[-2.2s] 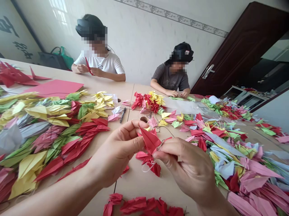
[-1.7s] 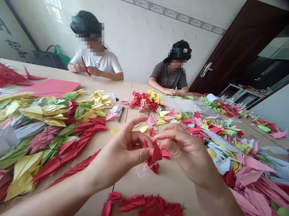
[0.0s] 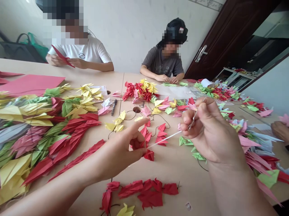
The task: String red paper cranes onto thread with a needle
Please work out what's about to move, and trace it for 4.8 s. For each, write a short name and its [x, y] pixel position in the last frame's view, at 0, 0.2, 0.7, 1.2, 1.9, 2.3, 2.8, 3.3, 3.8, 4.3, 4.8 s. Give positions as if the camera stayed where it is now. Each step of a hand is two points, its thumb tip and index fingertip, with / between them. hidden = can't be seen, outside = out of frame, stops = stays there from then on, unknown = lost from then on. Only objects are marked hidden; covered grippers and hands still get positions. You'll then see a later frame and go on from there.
needle with white thread: [193, 119] [213, 126] [200, 128] [175, 133] [172, 143] [170, 148] [168, 150] [168, 150] [169, 150] [168, 149] [167, 154]
string of red paper cranes: [148, 155] [144, 160] [166, 163] [163, 162] stops
red paper crane: [138, 145] [140, 153] [173, 160] [175, 160] hidden hidden hidden hidden hidden hidden hidden
red paper crane: hidden hidden [137, 145] [134, 136] [157, 138] [157, 137] [160, 134] [162, 136] [161, 135] [160, 136] [160, 140]
left hand: [144, 148]/[150, 119] [145, 158]/[155, 130] [137, 147]/[139, 139] [142, 138]/[139, 142] [153, 127]/[157, 120] [160, 145]/[158, 128] [158, 136]/[161, 134] [160, 138]/[164, 133] [160, 137]/[163, 135] [163, 137]/[165, 133] [152, 130]/[163, 130]
right hand: [198, 104]/[199, 107] [214, 114]/[214, 114] [203, 122]/[200, 125] [175, 137]/[173, 130] [175, 143]/[171, 146] [172, 150]/[171, 157] [172, 152]/[172, 159] [171, 153]/[171, 159] [172, 153]/[172, 159] [171, 153]/[171, 159] [168, 152]/[168, 158]

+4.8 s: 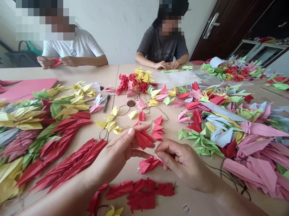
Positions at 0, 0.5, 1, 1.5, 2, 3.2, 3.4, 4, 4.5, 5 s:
needle with white thread: [156, 154] [153, 152] [154, 150] [155, 148] [154, 151] [155, 154] [157, 153] [155, 151] [190, 127] [193, 120]
string of red paper cranes: [150, 164] [150, 164] [150, 164] [150, 164] [150, 164] [150, 164] [150, 164] [150, 164] [151, 169] [131, 157]
red paper crane: [144, 139] [145, 147] [153, 153] [146, 142] [148, 144] [150, 146] [151, 147] [152, 173] [144, 157] [145, 143]
left hand: [133, 128]/[149, 126] [146, 150]/[148, 131] [154, 156]/[157, 139] [148, 139]/[150, 140] [151, 143]/[155, 145] [154, 145]/[157, 151] [154, 145]/[157, 151] [157, 162]/[153, 169] [155, 152]/[149, 163] [141, 131]/[142, 141]
right hand: [157, 152]/[157, 158] [157, 153]/[157, 160] [158, 152]/[157, 158] [157, 149]/[160, 159] [156, 151]/[154, 155] [157, 152]/[157, 154] [157, 151]/[159, 153] [157, 151]/[157, 157] [191, 120]/[188, 123] [197, 114]/[196, 114]

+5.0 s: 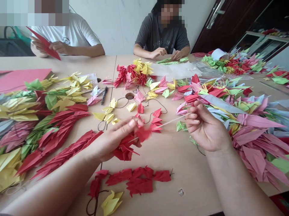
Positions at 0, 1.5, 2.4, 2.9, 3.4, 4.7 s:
needle with white thread: [191, 111] [198, 109] [196, 108] [193, 108] [196, 108] [201, 111]
string of red paper cranes: [129, 146] [136, 154] [130, 152] [128, 155] stops
red paper crane: [143, 133] [148, 143] [140, 135] [138, 139] [138, 141] [138, 143]
left hand: [139, 121]/[140, 132] [150, 150]/[145, 148] [147, 136]/[140, 142] [147, 143]/[138, 148] [145, 146]/[136, 151] [146, 147]/[136, 151]
right hand: [196, 105]/[195, 105] [202, 103]/[203, 104] [203, 104]/[200, 104] [197, 106]/[195, 106] [199, 105]/[199, 105] [206, 100]/[206, 102]

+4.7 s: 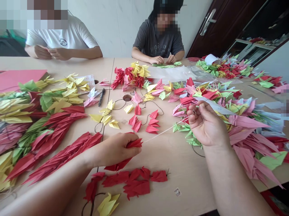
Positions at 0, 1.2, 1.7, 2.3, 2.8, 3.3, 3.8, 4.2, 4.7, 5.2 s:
needle with white thread: [195, 112] [161, 137] [142, 137] stops
string of red paper cranes: [125, 155] [134, 151] [135, 154] [137, 151] [138, 150] [139, 150] [139, 152] [138, 152] stops
left hand: [143, 148]/[133, 152] [130, 160]/[136, 146] [125, 159]/[137, 147] [130, 155]/[137, 139] [130, 154]/[137, 138] [132, 155]/[139, 139] [136, 158]/[140, 146] [134, 155]/[138, 145] [132, 149]/[134, 150] [136, 157]/[134, 153]
right hand: [199, 102]/[200, 104] [163, 126]/[162, 121] [145, 148]/[141, 150] [143, 148]/[146, 153] [147, 143]/[147, 143] [148, 144]/[149, 151] [146, 143]/[143, 144] [146, 145]/[148, 151] [149, 147]/[150, 152] [147, 147]/[149, 152]

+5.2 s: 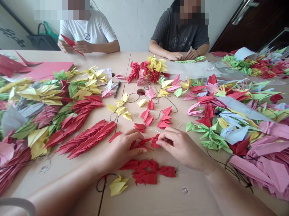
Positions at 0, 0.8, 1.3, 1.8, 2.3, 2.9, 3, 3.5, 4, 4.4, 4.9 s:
needle with white thread: [154, 130] hidden hidden hidden hidden hidden hidden hidden hidden hidden [172, 121]
string of red paper cranes: [146, 143] [149, 139] [146, 139] [144, 140] [145, 138] [139, 142] [139, 143] [140, 143] [147, 139] [147, 141] [139, 139]
left hand: [146, 148]/[144, 144] [142, 143]/[145, 134] [136, 145]/[140, 135] [127, 143]/[136, 136] [126, 139]/[134, 135] [132, 142]/[136, 134] [133, 142]/[136, 133] [129, 137]/[134, 138] [136, 141]/[141, 141] [135, 145]/[144, 143] [114, 134]/[120, 133]
right hand: [158, 140]/[159, 146] [160, 139]/[154, 129] [162, 138]/[157, 133] [163, 138]/[158, 136] [163, 139]/[158, 137] [147, 145]/[146, 144] [147, 145]/[145, 145] [149, 145]/[147, 147] [162, 132]/[158, 130] [162, 129]/[157, 127] [175, 118]/[171, 107]

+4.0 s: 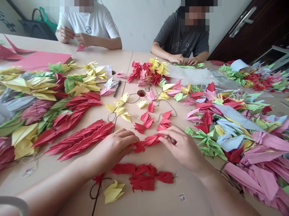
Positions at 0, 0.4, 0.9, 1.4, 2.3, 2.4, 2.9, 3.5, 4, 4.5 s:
needle with white thread: hidden hidden [173, 127] [177, 122] hidden hidden [170, 77] [166, 79] [149, 85] [151, 84]
string of red paper cranes: [147, 143] [147, 145] [140, 144] stops
red paper crane: [113, 138] [113, 138] [113, 138] [110, 139] hidden hidden hidden [109, 66] hidden hidden
left hand: [135, 145]/[140, 144] [134, 149]/[142, 147] [113, 136]/[119, 136] [110, 143]/[116, 132] unknown
right hand: [162, 136]/[158, 134] [162, 133]/[158, 131] [176, 123]/[173, 112] [181, 120]/[179, 122] unknown

